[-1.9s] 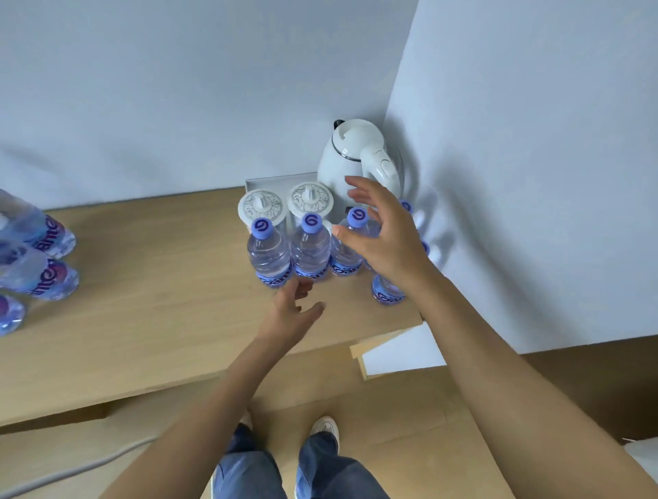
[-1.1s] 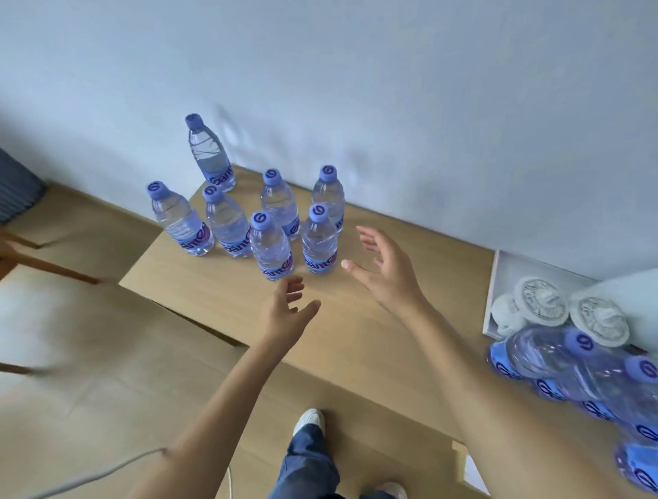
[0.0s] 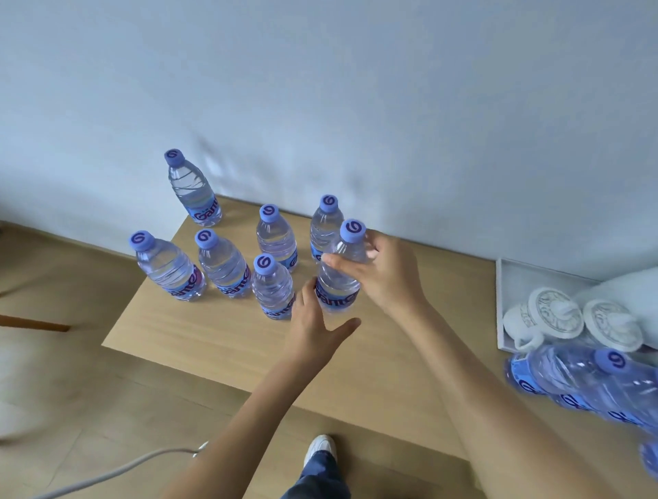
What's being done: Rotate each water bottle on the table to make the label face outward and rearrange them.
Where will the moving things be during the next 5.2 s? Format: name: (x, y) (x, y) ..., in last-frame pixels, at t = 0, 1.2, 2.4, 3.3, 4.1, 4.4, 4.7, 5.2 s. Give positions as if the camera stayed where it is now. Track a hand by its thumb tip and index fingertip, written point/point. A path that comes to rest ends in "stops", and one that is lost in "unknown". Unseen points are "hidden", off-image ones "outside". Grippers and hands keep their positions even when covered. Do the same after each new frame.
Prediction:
clear water bottle with blue cap and label: (341, 268) (439, 220) (452, 222) (449, 196) (481, 212) (598, 267) outside outside
left hand: (360, 320)/(323, 280) (472, 315)/(436, 248) (467, 346)/(455, 290) (468, 342)/(462, 272) (511, 356)/(486, 284) (653, 426)/(628, 346) outside outside
right hand: (324, 253)/(341, 250) (445, 155)/(456, 168) (494, 92)/(470, 100) (495, 4)/(462, 57) (554, 138)/(534, 126) outside outside outside

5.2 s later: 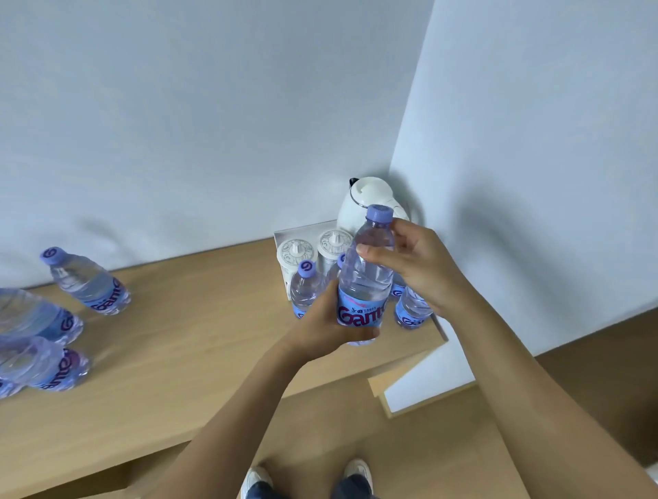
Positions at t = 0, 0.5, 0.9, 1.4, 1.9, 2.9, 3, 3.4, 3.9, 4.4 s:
clear water bottle with blue cap and label: (366, 276) (380, 310) (380, 324) (384, 313) (389, 305) (387, 310) stops
left hand: (375, 331)/(363, 286) (385, 355)/(372, 317) (383, 353)/(378, 327) (386, 341)/(370, 311) (392, 333)/(372, 305) (307, 319)/(290, 305) (273, 320)/(254, 306) (121, 370)/(94, 364) (1, 411)/outside (1, 427)/outside
right hand: (363, 251)/(363, 236) (375, 305)/(381, 291) (375, 328)/(380, 304) (380, 316)/(385, 288) (387, 310)/(391, 279) (310, 277)/(318, 247) (274, 286)/(280, 253) (118, 334)/(123, 293) (6, 374)/(16, 330) outside

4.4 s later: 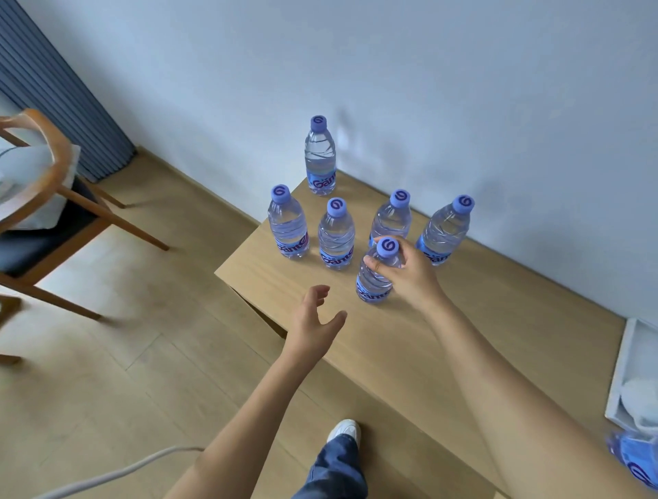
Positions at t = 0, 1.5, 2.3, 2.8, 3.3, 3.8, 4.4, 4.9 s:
clear water bottle with blue cap and label: (378, 271) outside outside hidden hidden hidden hidden hidden
left hand: (344, 311)/(330, 287) outside outside outside outside unknown

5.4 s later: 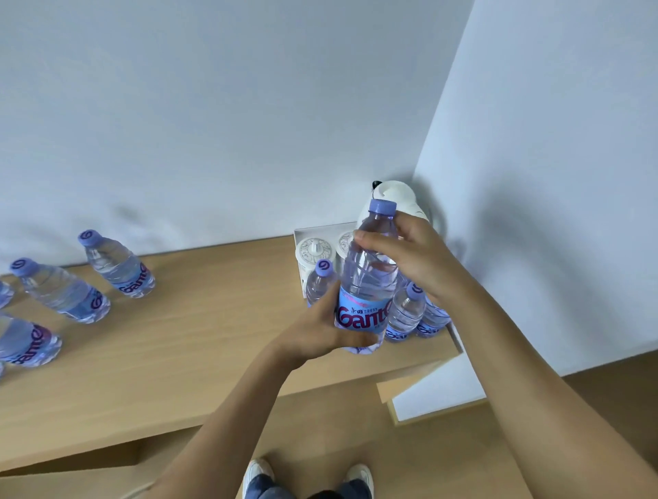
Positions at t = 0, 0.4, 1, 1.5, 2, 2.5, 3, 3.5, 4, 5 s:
clear water bottle with blue cap and label: (368, 278) (378, 308) (375, 331) (371, 316) (370, 315) (351, 314) stops
clear water bottle with blue cap and label: (118, 265) (118, 265) (118, 265) (118, 265) (118, 265) (118, 265) (118, 265) (118, 265) (126, 265) (161, 277)
left hand: (375, 338)/(370, 287) (379, 356)/(376, 313) (376, 367)/(362, 328) (374, 348)/(359, 316) (367, 350)/(350, 315) (242, 318)/(221, 301) (107, 325)/(75, 313) (82, 320)/(54, 308) (79, 332)/(54, 320) (163, 320)/(139, 292)
right hand: (357, 234)/(360, 237) (363, 296)/(370, 281) (361, 334)/(369, 309) (359, 324)/(373, 296) (355, 315)/(371, 276) (265, 249)/(285, 223) (138, 264)/(160, 238) (98, 264)/(121, 239) (89, 270)/(109, 244) (95, 272)/(131, 247)

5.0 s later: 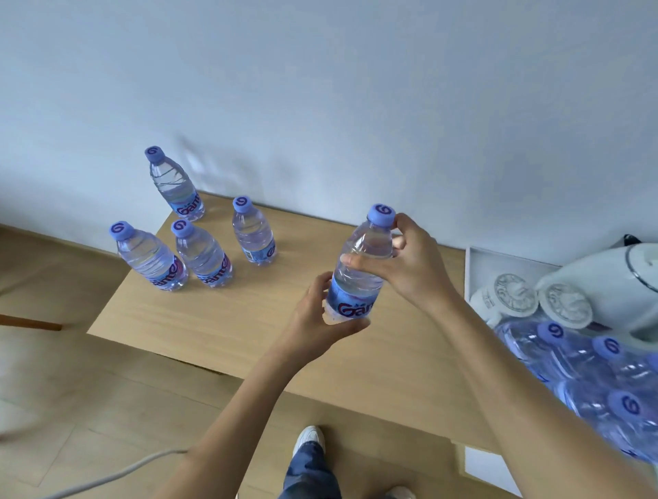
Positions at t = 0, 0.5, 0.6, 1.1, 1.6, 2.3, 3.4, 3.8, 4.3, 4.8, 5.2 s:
clear water bottle with blue cap and label: (362, 264) (460, 256) (479, 257) (541, 278) (586, 284) (607, 291) (615, 280) (630, 279) (652, 280) (652, 261) outside
left hand: (367, 319)/(343, 275) (503, 327)/(464, 275) (527, 336)/(486, 281) (608, 364)/(576, 307) outside/(632, 317) outside/(656, 331) outside/(641, 329) outside outside outside outside
right hand: (344, 256)/(367, 233) (459, 243)/(483, 221) (481, 242)/(509, 224) (593, 257)/(593, 226) outside outside outside outside outside outside outside

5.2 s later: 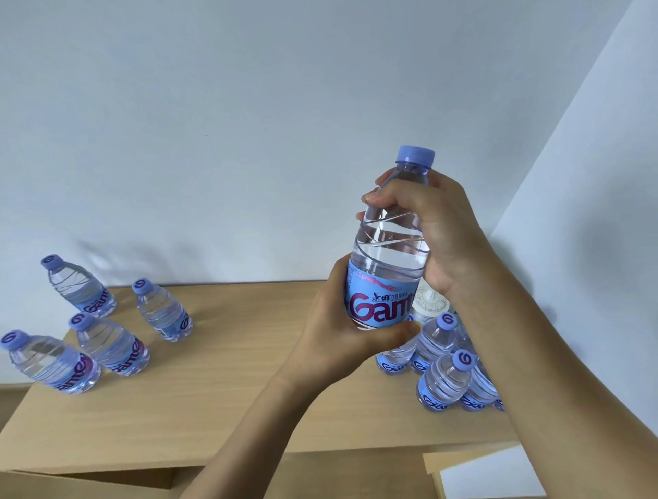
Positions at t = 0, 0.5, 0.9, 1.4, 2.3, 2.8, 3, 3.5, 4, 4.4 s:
clear water bottle with blue cap and label: (390, 248) (407, 279) (424, 312) (417, 368) (409, 380) (408, 378) (404, 380) (404, 380) (404, 380) hidden
left hand: (415, 331)/(383, 267) (423, 347)/(408, 303) (435, 377)/(418, 332) (419, 417)/(408, 372) (409, 412)/(394, 376) (411, 415)/(393, 375) (388, 404)/(377, 371) (300, 350)/(287, 333) (183, 348)/(167, 335) (156, 348)/(136, 337)
right hand: (369, 202)/(379, 193) (381, 206)/(390, 215) (417, 257)/(413, 258) (412, 347)/(416, 343) (402, 371)/(412, 351) (402, 370)/(412, 345) (397, 355)/(411, 330) (349, 310)/(356, 294) (220, 299)/(229, 284) (160, 292)/(172, 274)

